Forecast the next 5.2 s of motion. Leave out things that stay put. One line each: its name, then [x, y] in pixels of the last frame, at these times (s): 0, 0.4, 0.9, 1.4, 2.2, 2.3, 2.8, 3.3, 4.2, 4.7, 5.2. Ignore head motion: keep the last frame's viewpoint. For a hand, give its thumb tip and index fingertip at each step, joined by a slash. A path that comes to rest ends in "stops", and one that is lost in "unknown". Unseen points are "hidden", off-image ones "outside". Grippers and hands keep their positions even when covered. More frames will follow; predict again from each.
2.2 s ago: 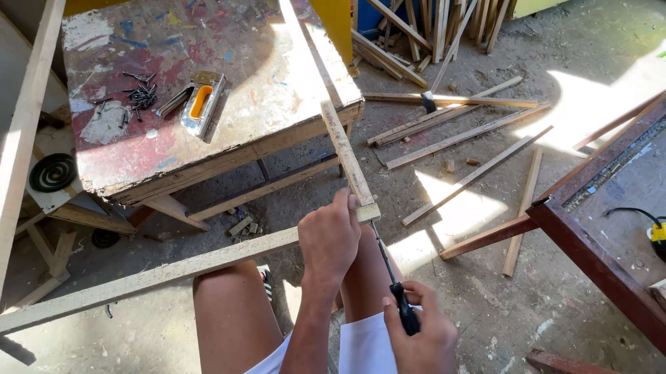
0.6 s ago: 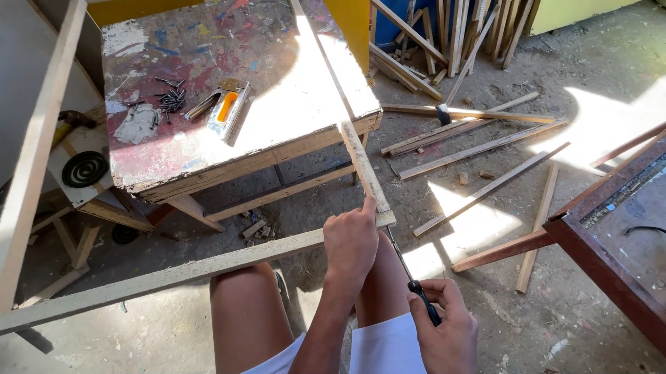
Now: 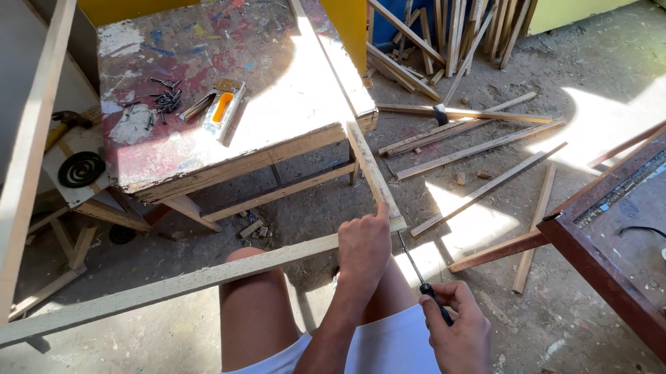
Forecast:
rectangular wooden frame: [206, 276] [217, 279] [221, 280] [218, 278] [220, 278] [220, 278] [223, 281] [223, 280] [219, 283] stops
black-handled screwdriver: [426, 288] [438, 290] [440, 298] [429, 298] [425, 303] [419, 305] [421, 308] [425, 306] [428, 309] [427, 294] [432, 298]
small black screw: [400, 235] [413, 233] [414, 236] [405, 236] [401, 240] [401, 240] [403, 243] [401, 242] [404, 243] [401, 233] [408, 239]
left hand: [379, 222]/[377, 201] [389, 221]/[389, 199] [390, 223]/[390, 207] [392, 187]/[382, 236] [397, 200]/[384, 247] [396, 199]/[383, 248] [400, 202]/[384, 250] [400, 203]/[383, 252] [402, 206]/[383, 245] [396, 229]/[392, 227] [355, 244]/[368, 246]
right hand: [425, 301]/[430, 297] [435, 305]/[442, 301] [438, 311]/[445, 305] [427, 314]/[437, 306] [437, 311]/[429, 310] [419, 317]/[425, 308] [415, 318]/[431, 306] [442, 311]/[423, 305] [444, 312]/[423, 307] [425, 316]/[429, 288] [425, 313]/[439, 292]

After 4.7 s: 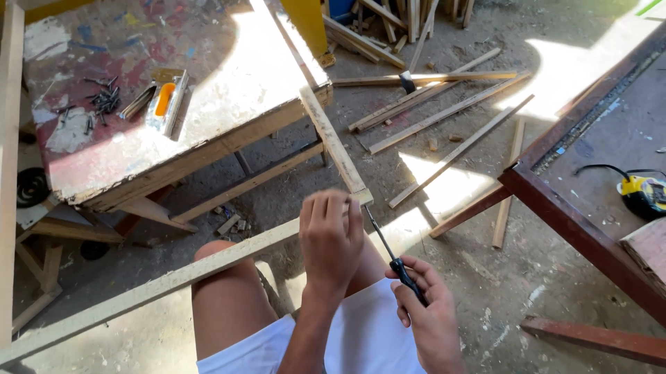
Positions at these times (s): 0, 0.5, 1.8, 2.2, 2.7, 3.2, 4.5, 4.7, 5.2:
rectangular wooden frame: [182, 276] [189, 279] [194, 270] [195, 270] [194, 270] [195, 270] [197, 267] [194, 272] [191, 268]
left hand: [356, 204]/[351, 201] [320, 223]/[336, 225] [317, 223]/[336, 227] [316, 222]/[333, 227] [315, 223]/[339, 222] [316, 222]/[342, 222] [317, 221]/[336, 223] stops
right hand: [395, 285]/[399, 259] [393, 282]/[406, 261] [417, 267]/[396, 271] [391, 272]/[401, 264] [400, 273]/[394, 271] [411, 268]/[391, 270] [392, 270]/[402, 281] [394, 266]/[397, 283] [389, 269]/[393, 281]

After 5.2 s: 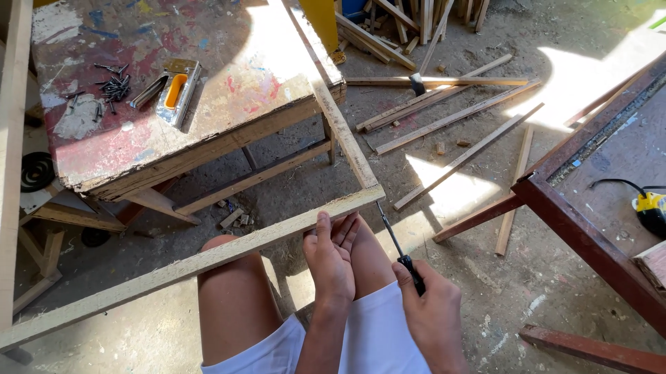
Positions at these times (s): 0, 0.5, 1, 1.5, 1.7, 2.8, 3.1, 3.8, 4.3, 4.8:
right hand: [396, 267]/[399, 279] [413, 256]/[399, 273] [394, 265]/[397, 280] [417, 258]/[402, 270] [402, 268]/[399, 270] [397, 271]/[398, 274] [404, 262]/[414, 258] [415, 255]/[396, 264] [396, 264]/[399, 267] [414, 257]/[396, 265]

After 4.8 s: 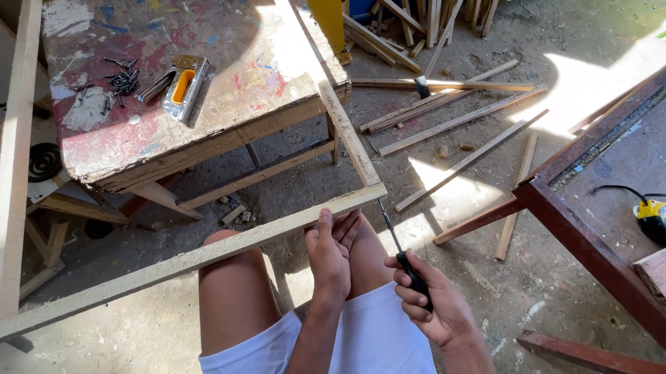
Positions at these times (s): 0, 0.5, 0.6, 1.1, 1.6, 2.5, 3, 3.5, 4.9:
rectangular wooden frame: [194, 258] [194, 258] [193, 257] [190, 258] [192, 259] [218, 247] [199, 261] [206, 265] [197, 265]
black-handled screwdriver: [402, 257] [399, 253] [396, 251] [400, 252] [400, 252] [433, 234] [404, 178] [416, 188] [410, 265]
small black screw: [380, 202] [379, 200] [377, 199] [375, 201] [379, 201] [380, 185] hidden hidden [381, 214]
left hand: [322, 214]/[338, 220] [321, 213]/[336, 217] [321, 212]/[336, 218] [318, 215]/[332, 219] [324, 214]/[341, 217] [319, 204]/[336, 219] [329, 212]/[351, 215] [337, 221]/[347, 216] [346, 221]/[353, 224]
right hand: [411, 255]/[393, 263] [393, 254]/[397, 275] [402, 247]/[394, 270] [394, 261]/[395, 267] [403, 253]/[390, 271] [436, 240]/[424, 245] [382, 190]/[396, 202] [388, 200]/[400, 209] [408, 279]/[410, 266]

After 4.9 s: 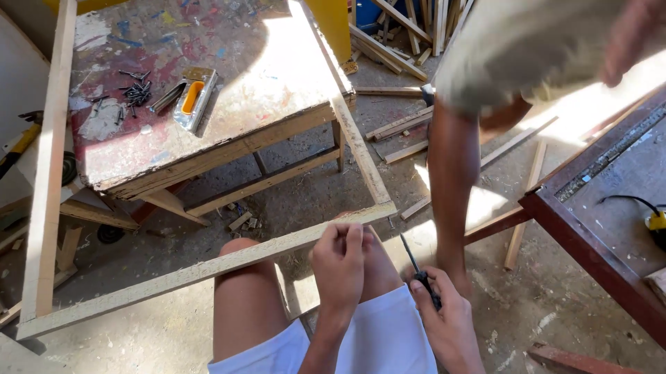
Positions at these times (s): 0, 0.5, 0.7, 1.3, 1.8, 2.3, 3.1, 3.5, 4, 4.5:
rectangular wooden frame: [208, 269] [215, 264] [212, 264] [210, 267] [211, 267] [211, 265] [208, 264] [212, 267] [218, 267] [222, 267]
left hand: [356, 228]/[363, 231] [385, 179]/[356, 175] [384, 180]/[365, 192] [383, 180]/[366, 206] [385, 180]/[368, 207] [386, 177]/[368, 202] [384, 181]/[366, 197] [385, 183]/[368, 201] [390, 183]/[369, 201] [394, 181]/[372, 200]
right hand: [417, 288]/[419, 275] [415, 280]/[416, 268] [410, 279]/[414, 266] [407, 281]/[396, 277] [407, 287]/[411, 282] [425, 273]/[411, 282] [415, 274]/[403, 288] [410, 280]/[404, 287] [417, 279]/[402, 286] [413, 285]/[415, 283]

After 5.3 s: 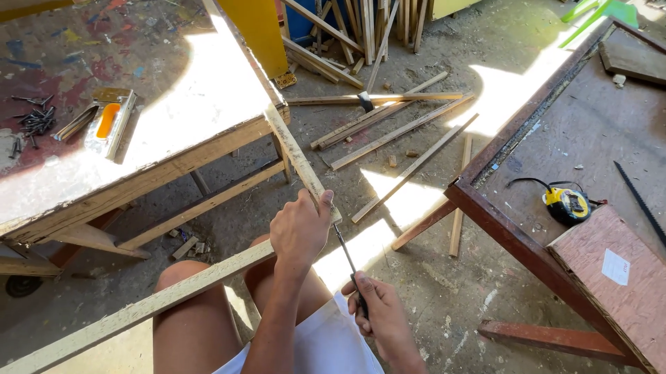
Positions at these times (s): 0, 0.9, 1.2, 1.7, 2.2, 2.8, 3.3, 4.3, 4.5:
rectangular wooden frame: [161, 300] [161, 302] [161, 302] [161, 302] [161, 302] [163, 301] [150, 305] [142, 309] [143, 305]
right hand: [360, 275]/[347, 293] [353, 285]/[360, 281] [352, 284]/[358, 281] [352, 284]/[357, 283] [351, 285]/[357, 283] [351, 285]/[356, 283] [349, 288]/[359, 286] [351, 283]/[347, 277] [366, 278]/[346, 278]

